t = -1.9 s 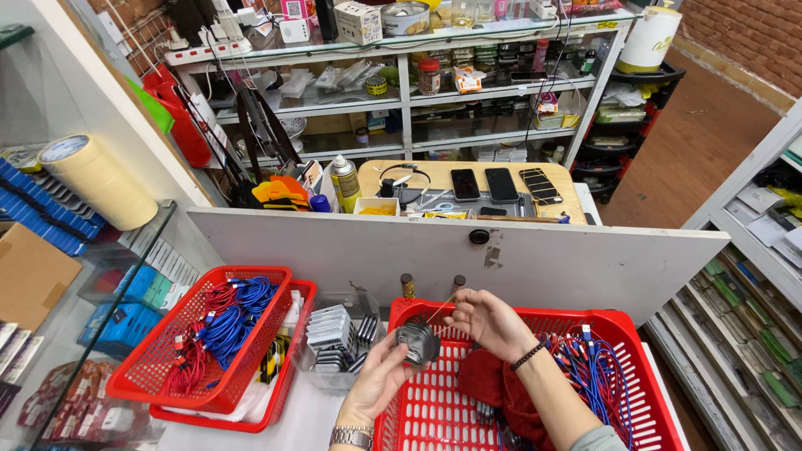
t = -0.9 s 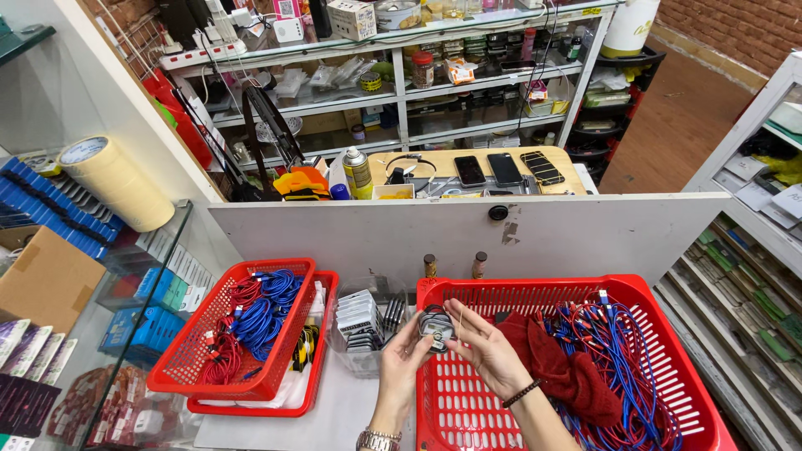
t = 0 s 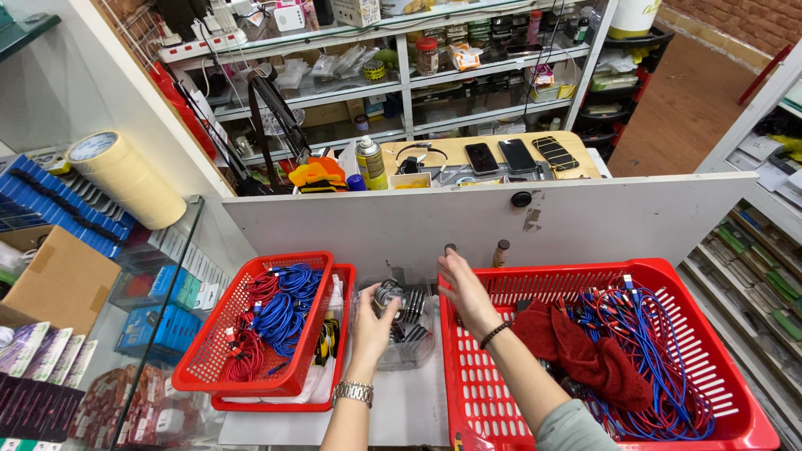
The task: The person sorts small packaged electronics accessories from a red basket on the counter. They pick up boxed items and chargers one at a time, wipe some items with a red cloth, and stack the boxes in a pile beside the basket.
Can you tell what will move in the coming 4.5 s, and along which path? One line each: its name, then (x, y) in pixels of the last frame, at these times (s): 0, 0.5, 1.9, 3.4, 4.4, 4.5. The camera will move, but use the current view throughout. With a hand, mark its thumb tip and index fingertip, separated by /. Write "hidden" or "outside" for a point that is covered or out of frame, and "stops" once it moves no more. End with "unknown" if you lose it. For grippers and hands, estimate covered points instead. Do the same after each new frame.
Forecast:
stack of small black cases: (387, 296) hidden (407, 326) stops
stack of small black cases: hidden hidden (503, 342) (473, 328) (479, 317) (478, 309)
red cloth: (583, 353) (577, 347) (655, 319) stops
yellow rubber band: hidden hidden (501, 334) (477, 325) (524, 212) (513, 210)
left hand: (408, 294)/(390, 276) (406, 308)/(401, 301) (484, 322)/(499, 320) (488, 339)/(448, 293) (492, 322)/(477, 288) (491, 314)/(474, 283)
right hand: (450, 255)/(445, 245) (521, 301)/(522, 290) (524, 328)/(515, 315) (490, 329)/(491, 323) (524, 220)/(524, 211) (508, 213)/(521, 203)

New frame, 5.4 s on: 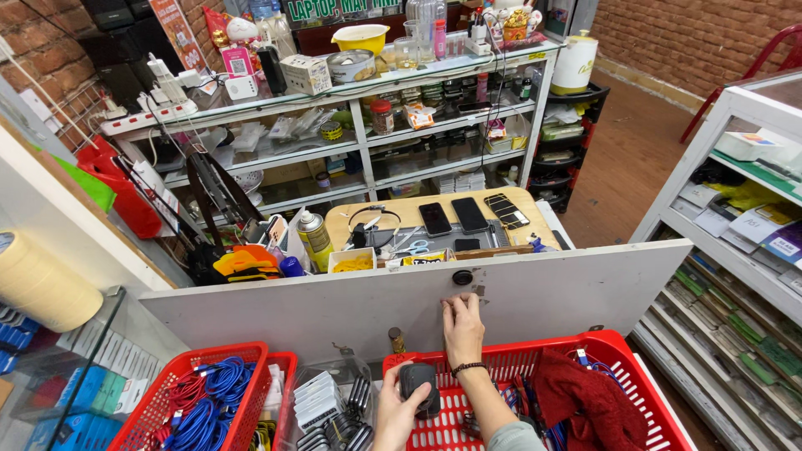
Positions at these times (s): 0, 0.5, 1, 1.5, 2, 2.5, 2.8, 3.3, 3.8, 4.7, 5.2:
stack of small black cases: (419, 386) (446, 362) (456, 369) (440, 362) (417, 381) (447, 402) (446, 424) (443, 420) (444, 443) outside outside
red cloth: (586, 403) (586, 403) (586, 403) (586, 403) (586, 403) (586, 403) (586, 403) (532, 396) (489, 429) (516, 428) (482, 434)
left hand: (432, 377)/(414, 352) (447, 364)/(453, 342) (455, 374)/(462, 352) (442, 366)/(448, 348) (418, 387)/(420, 368) (450, 406)/(459, 397) (443, 398)/(443, 397) (435, 399)/(436, 392) (444, 384)/(447, 370) (437, 410)/(416, 402) (438, 375)/(445, 364)
right hand: (443, 298)/(443, 295) (445, 346)/(445, 346) (459, 342)/(457, 348) (485, 297)/(481, 282) (466, 297)/(487, 282) (464, 420)/(456, 392) (477, 439)/(463, 403) (529, 393)/(516, 367) (456, 387)/(451, 372) (484, 380)/(483, 367) (459, 379)/(451, 375)

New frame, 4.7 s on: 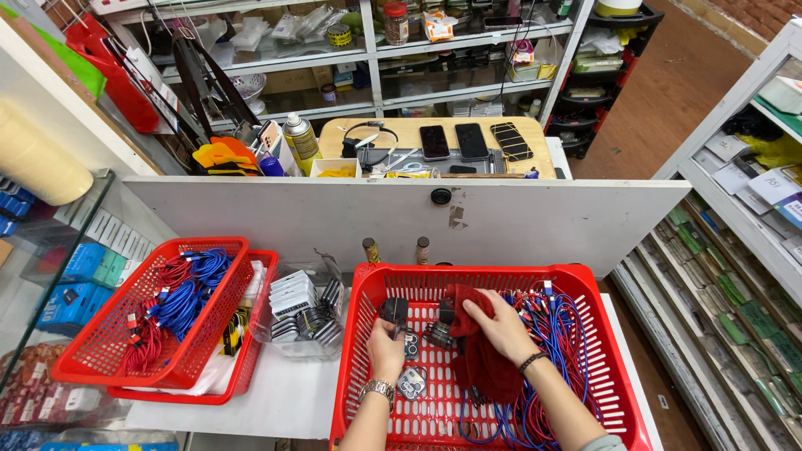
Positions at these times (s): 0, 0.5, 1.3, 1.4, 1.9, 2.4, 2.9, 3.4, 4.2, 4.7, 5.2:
stack of small black cases: (411, 381) (411, 381) (411, 381) (411, 381) (411, 381) (411, 381) (411, 381) (411, 381) (415, 387) (420, 357) (414, 348)
red cloth: (480, 345) (446, 347) (495, 349) (494, 348) (461, 342) (504, 332) (488, 334) (473, 336) (520, 344) stops
left hand: (413, 324)/(396, 315) (417, 292)/(426, 284) (414, 343)/(393, 321) (413, 328)/(396, 321) (436, 303)/(437, 292) (420, 389)/(402, 356) (419, 337)/(397, 320) (432, 305)/(437, 294) (424, 382)/(397, 345) (426, 356)/(415, 333) (414, 352)/(409, 317)
right hand: (463, 304)/(465, 292) (438, 299)/(431, 295) (488, 304)/(494, 282) (485, 305)/(489, 284) (447, 292)/(433, 297) (495, 285)/(494, 281) (477, 311)/(481, 290) (458, 286)/(444, 289) (408, 400)/(420, 397) (410, 361)/(424, 337) (419, 358)/(415, 332)

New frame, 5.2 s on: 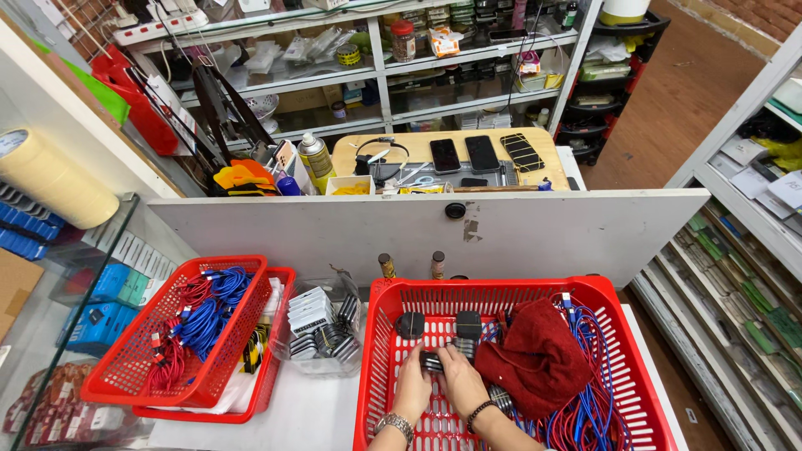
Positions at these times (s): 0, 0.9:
stack of small black cases: (431, 362) (427, 302)
left hand: (431, 366)/(425, 330) (426, 297)/(425, 282)
right hand: (436, 371)/(431, 345) (448, 268)/(452, 244)

